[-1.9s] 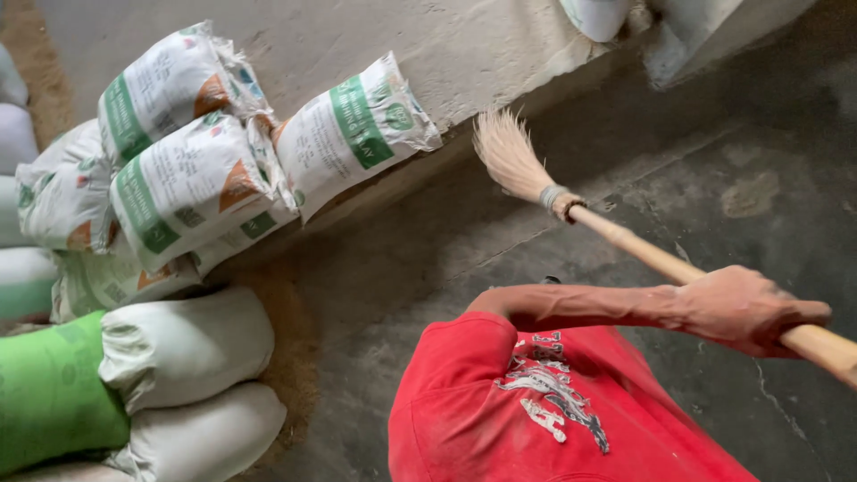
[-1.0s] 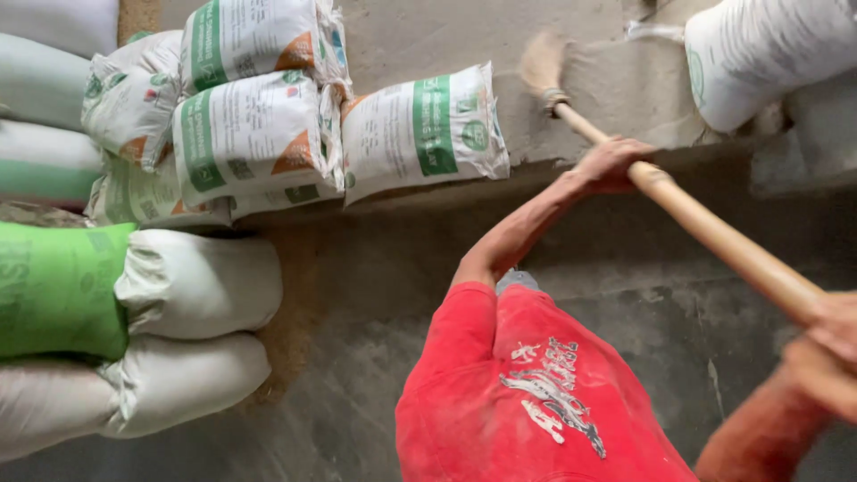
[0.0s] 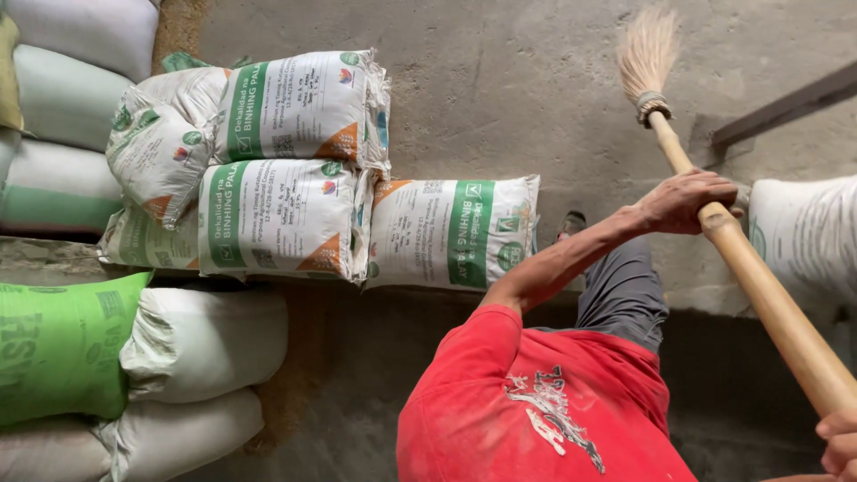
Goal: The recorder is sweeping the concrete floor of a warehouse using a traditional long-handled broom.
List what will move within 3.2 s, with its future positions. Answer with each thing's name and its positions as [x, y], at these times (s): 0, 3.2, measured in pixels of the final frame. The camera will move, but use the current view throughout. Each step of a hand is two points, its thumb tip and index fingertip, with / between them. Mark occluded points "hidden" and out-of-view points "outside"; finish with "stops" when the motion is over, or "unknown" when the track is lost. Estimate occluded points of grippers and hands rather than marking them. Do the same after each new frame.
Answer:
straw broom with long bamboo handle: [710, 214] [667, 50]
left hand: [739, 221]/[725, 202] [659, 48]/[677, 39]

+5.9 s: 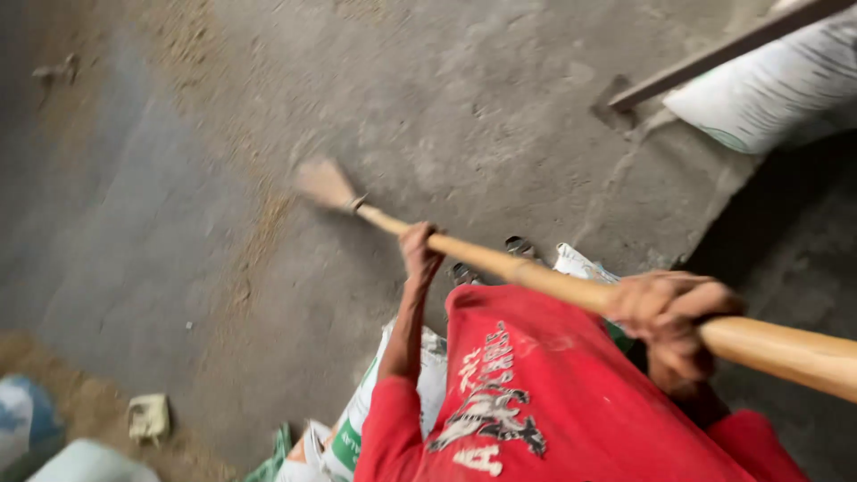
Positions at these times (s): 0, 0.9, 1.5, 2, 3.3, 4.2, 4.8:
straw broom with long bamboo handle: [462, 250] [610, 133] [626, 126] [479, 132] [417, 90] [624, 103] [435, 98]
left hand: [444, 232]/[435, 235] [610, 130]/[610, 117] [614, 139]/[618, 128] [492, 134]/[478, 131] [435, 81]/[420, 77] [610, 120]/[625, 100] [444, 99]/[432, 97]

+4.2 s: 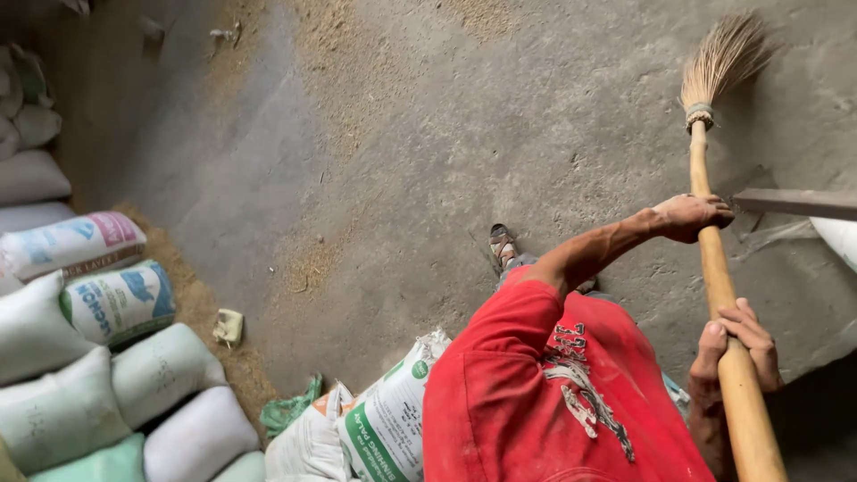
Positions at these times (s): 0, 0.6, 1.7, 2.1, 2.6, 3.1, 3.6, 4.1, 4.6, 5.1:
straw broom with long bamboo handle: [711, 244] [507, 181] [476, 93] [651, 115] [762, 170] [644, 97] [444, 102] [344, 146] [368, 73] outside
left hand: [706, 234]/[732, 221] [526, 167]/[515, 161] [508, 77]/[495, 73] [675, 121]/[674, 105] [752, 189]/[772, 179] [659, 114]/[661, 95] [462, 98]/[451, 98] [349, 136]/[345, 144] [392, 63]/[382, 66] outside
right hand: [714, 326]/[721, 325] [505, 221]/[508, 215] [461, 153]/[464, 147] [624, 161]/[632, 164] [749, 192]/[752, 198] [638, 115]/[645, 111] [441, 119]/[439, 108] [364, 160]/[353, 154] [373, 91]/[372, 88] outside

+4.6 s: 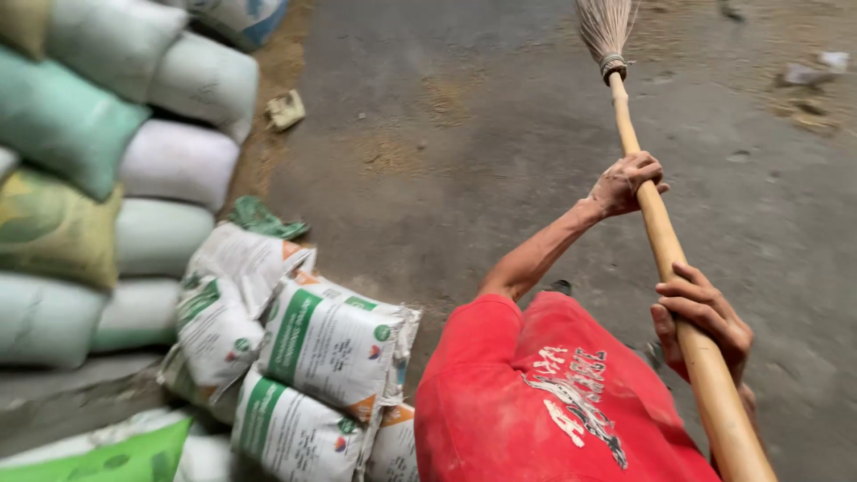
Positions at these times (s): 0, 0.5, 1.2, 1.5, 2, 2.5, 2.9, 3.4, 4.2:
straw broom with long bamboo handle: [653, 212] outside outside outside [764, 234] [663, 144] [807, 19] outside outside
left hand: [666, 191]/[656, 180] outside [851, 462]/outside [853, 409]/outside [739, 237]/[746, 227] [644, 136]/[642, 115] outside outside outside
right hand: [659, 302]/[663, 302] outside outside outside [806, 283]/[815, 283] [719, 197]/[721, 194] outside outside outside

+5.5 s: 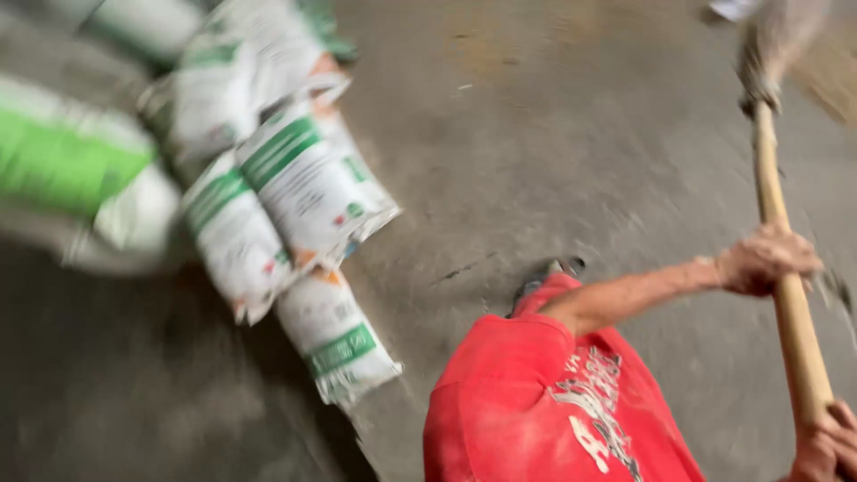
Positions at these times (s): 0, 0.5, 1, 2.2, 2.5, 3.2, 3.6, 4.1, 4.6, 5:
straw broom with long bamboo handle: [779, 234] outside outside [679, 325] [666, 258] [798, 454] outside [756, 468] [758, 336] [697, 233]

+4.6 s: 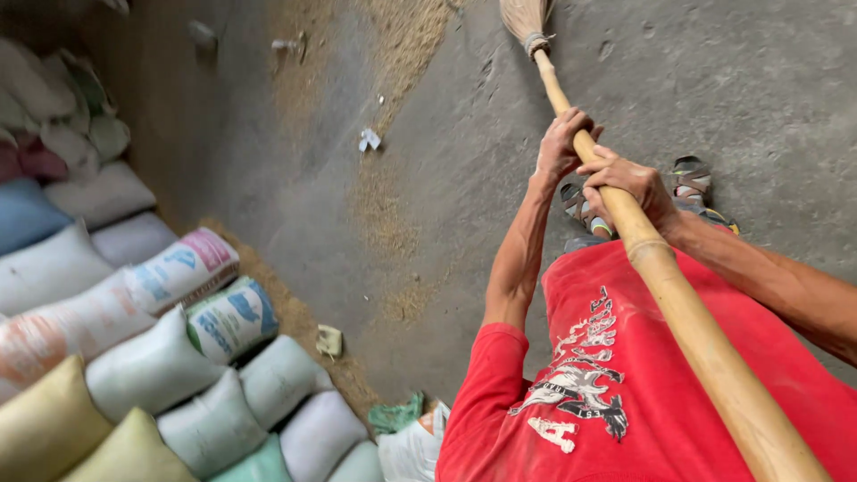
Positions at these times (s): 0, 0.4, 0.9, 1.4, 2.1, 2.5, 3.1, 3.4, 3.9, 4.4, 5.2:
straw broom with long bamboo handle: [592, 158] [501, 215] [444, 213] [582, 55] [797, 11] [683, 26] [480, 128] [429, 170] [433, 116] outside outside
crumpled white paper scrap: [370, 139] [370, 139] [303, 207] [343, 182] stops
pile of loose rice grain and husks: [395, 40] [344, 111] [321, 106] outside outside outside [277, 30] [264, 16] outside outside outside
left hand: [601, 130]/[587, 129] [497, 179]/[488, 183] [440, 179]/[436, 188] [588, 27]/[573, 30] [795, 16]/[787, 1] [694, 22]/[679, 14] [489, 107]/[480, 111] [437, 147]/[430, 154] [434, 90]/[428, 99] outside outside
right hand: [591, 199]/[590, 186] [499, 239]/[495, 232] [464, 248]/[452, 245] [602, 108]/[596, 96] [816, 33]/[825, 27] [687, 59]/[692, 48] [484, 152]/[479, 145] [440, 198]/[431, 193] [446, 145]/[440, 140] outside outside

